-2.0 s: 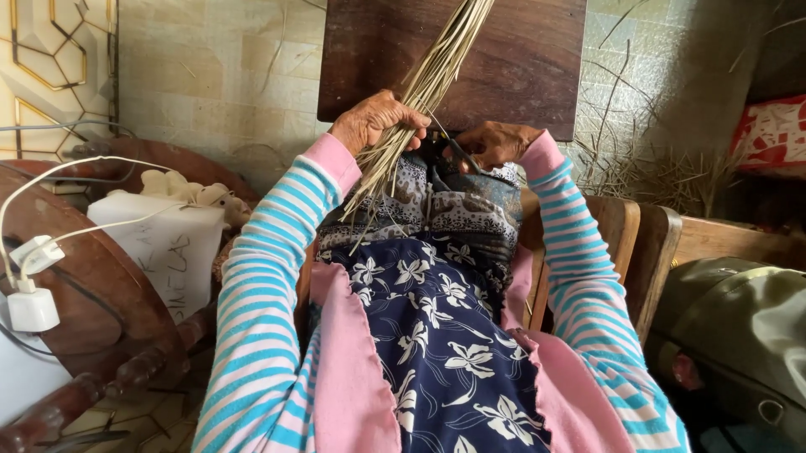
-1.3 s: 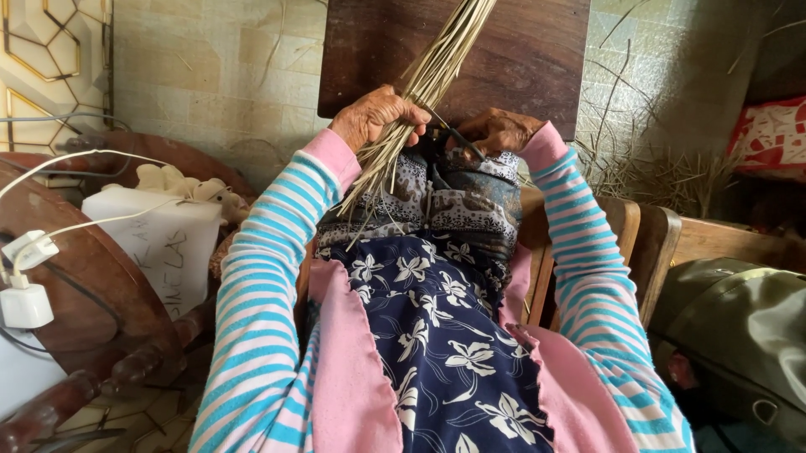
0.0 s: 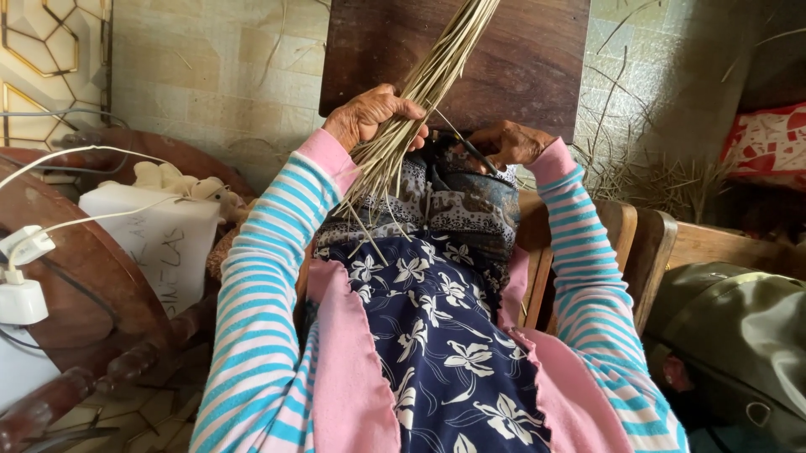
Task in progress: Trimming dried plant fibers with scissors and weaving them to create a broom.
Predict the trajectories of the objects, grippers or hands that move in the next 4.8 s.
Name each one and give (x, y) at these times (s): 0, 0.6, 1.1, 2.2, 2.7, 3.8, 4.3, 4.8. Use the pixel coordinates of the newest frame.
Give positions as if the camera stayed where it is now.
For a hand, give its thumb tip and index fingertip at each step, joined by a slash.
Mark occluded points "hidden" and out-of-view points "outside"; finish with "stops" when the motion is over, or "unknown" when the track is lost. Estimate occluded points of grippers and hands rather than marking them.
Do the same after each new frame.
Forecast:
black-handled scissors: (465, 142) (465, 140) (466, 139) (451, 128) (451, 129) stops
left hand: (426, 117)/(422, 116) (426, 113)/(422, 114) (430, 116)/(423, 111) (429, 115)/(423, 114) (426, 120)/(419, 114) (422, 119)/(397, 95) (424, 120)/(421, 124) (421, 124)/(419, 124)
right hand: (478, 171)/(467, 159) (486, 175)/(465, 154) (484, 174)/(474, 162) (462, 167)/(461, 156) (464, 162)/(466, 157) (462, 152)/(443, 145) (456, 151)/(438, 141) (455, 153)/(437, 144)

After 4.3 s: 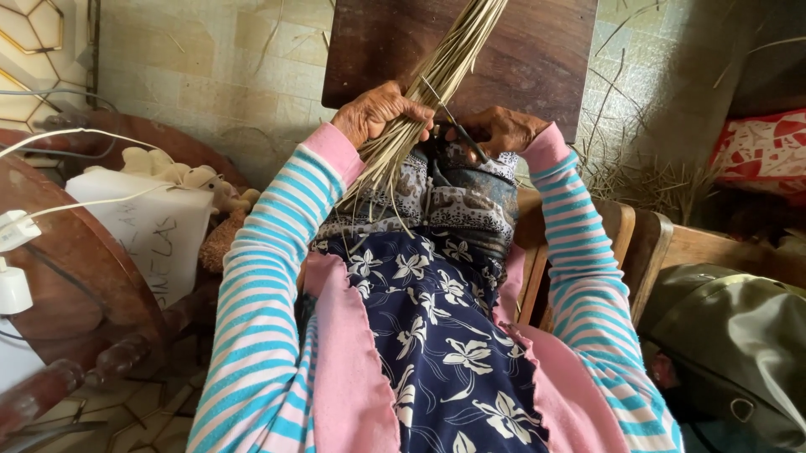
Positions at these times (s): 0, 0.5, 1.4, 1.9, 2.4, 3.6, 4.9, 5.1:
black-handled scissors: (456, 125) (454, 126) (454, 126) (466, 136) (470, 144) (461, 138) (458, 131) (455, 128)
left hand: (435, 117)/(430, 121) (431, 121)/(429, 121) (431, 122)/(429, 122) (427, 111)/(417, 93) (424, 112)/(398, 82) (423, 115)/(416, 105) (425, 117)/(413, 96) (424, 118)/(413, 95)
right hand: (465, 150)/(446, 139) (464, 151)/(445, 142) (465, 153)/(446, 142) (478, 160)/(461, 156) (485, 171)/(466, 165) (473, 162)/(453, 158) (471, 162)/(454, 153) (465, 159)/(449, 150)

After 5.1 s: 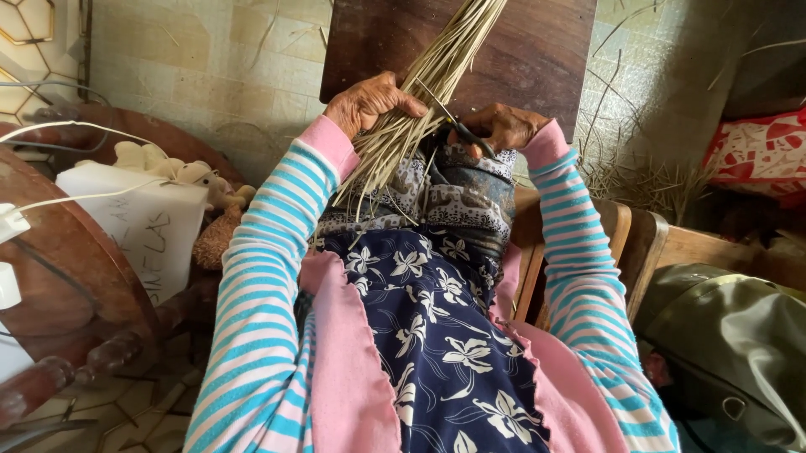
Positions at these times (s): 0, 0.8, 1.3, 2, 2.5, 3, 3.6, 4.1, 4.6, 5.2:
black-handled scissors: (456, 123) (455, 126) (469, 139) (469, 138) (461, 131) (452, 124) stops
left hand: (425, 113)/(413, 90) (422, 112)/(411, 90) (420, 106)/(399, 78) (420, 109)/(409, 85) (421, 109)/(411, 87) (421, 113)/(409, 90) (421, 112)/(408, 89) (422, 115)/(406, 90) (422, 117)/(405, 84) (421, 118)/(407, 91)
right hand: (465, 155)/(449, 146) (468, 159)/(450, 151) (486, 171)/(466, 162) (481, 164)/(465, 161) (476, 161)/(456, 154) (462, 158)/(449, 149) (465, 158)/(451, 146) (466, 154)/(450, 146) (468, 154)/(450, 149) (464, 154)/(457, 148)

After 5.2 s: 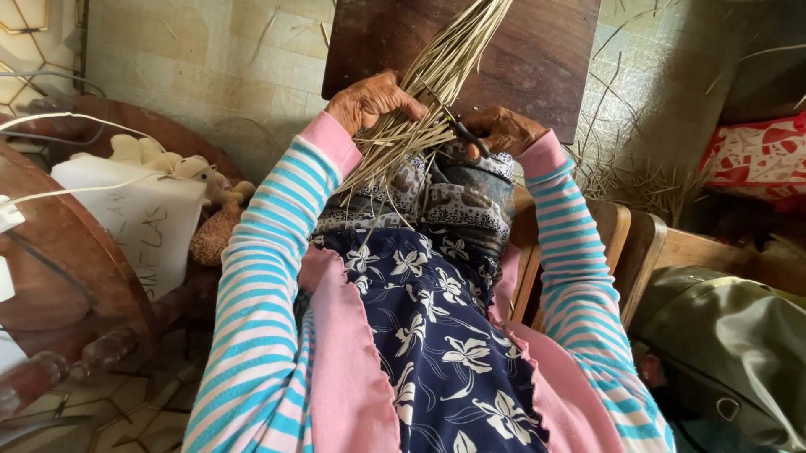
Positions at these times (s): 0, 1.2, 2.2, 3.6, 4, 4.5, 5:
left hand: (425, 116)/(411, 89) (422, 108)/(404, 86) (416, 100)/(401, 73) (417, 103)/(403, 79) (414, 100)/(400, 72) (414, 102)/(405, 79) (414, 105)/(393, 81)

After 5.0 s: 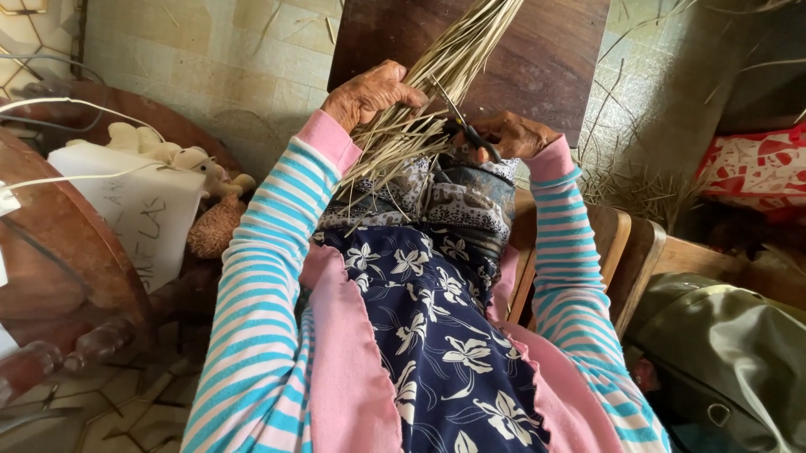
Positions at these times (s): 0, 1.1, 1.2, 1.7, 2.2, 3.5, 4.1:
black-handled scissors: (463, 125) (456, 120) (450, 113) (446, 109) (444, 102) stops
left hand: (425, 104)/(404, 80) (420, 99)/(398, 86) (420, 98)/(408, 91) (421, 100)/(401, 89) (418, 104)/(401, 96) (426, 97)/(415, 104) (404, 96)/(406, 105)
right hand: (471, 154)/(455, 144) (466, 148)/(450, 145) (457, 145)/(441, 139) (456, 142)/(441, 129) (453, 128)/(436, 127) (462, 133)/(446, 126) (462, 126)/(446, 127)

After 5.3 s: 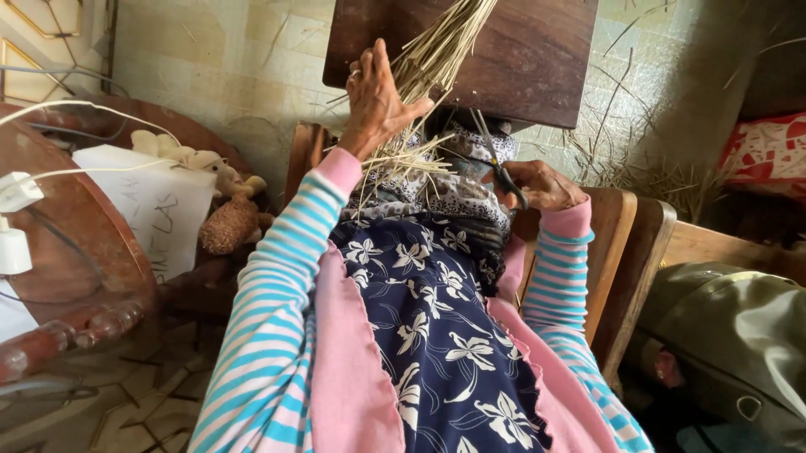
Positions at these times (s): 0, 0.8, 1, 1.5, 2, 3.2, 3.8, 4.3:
black-handled scissors: (495, 164) (454, 142) (444, 128) (439, 115) (422, 88) (426, 86) (423, 83) (419, 79)
left hand: (434, 102)/(378, 41) (391, 75)/(384, 82) (389, 76)/(386, 87) (397, 70)/(390, 87) (394, 86)/(380, 98) (403, 85)/(384, 104) (401, 91)/(388, 103) (412, 97)/(398, 110)
right hand: (506, 200)/(484, 183) (458, 174)/(447, 156) (451, 161)/(438, 146) (446, 139)/(435, 140) (448, 108)/(421, 112) (439, 113)/(429, 111) (440, 104)/(427, 111) (430, 110)/(429, 120)

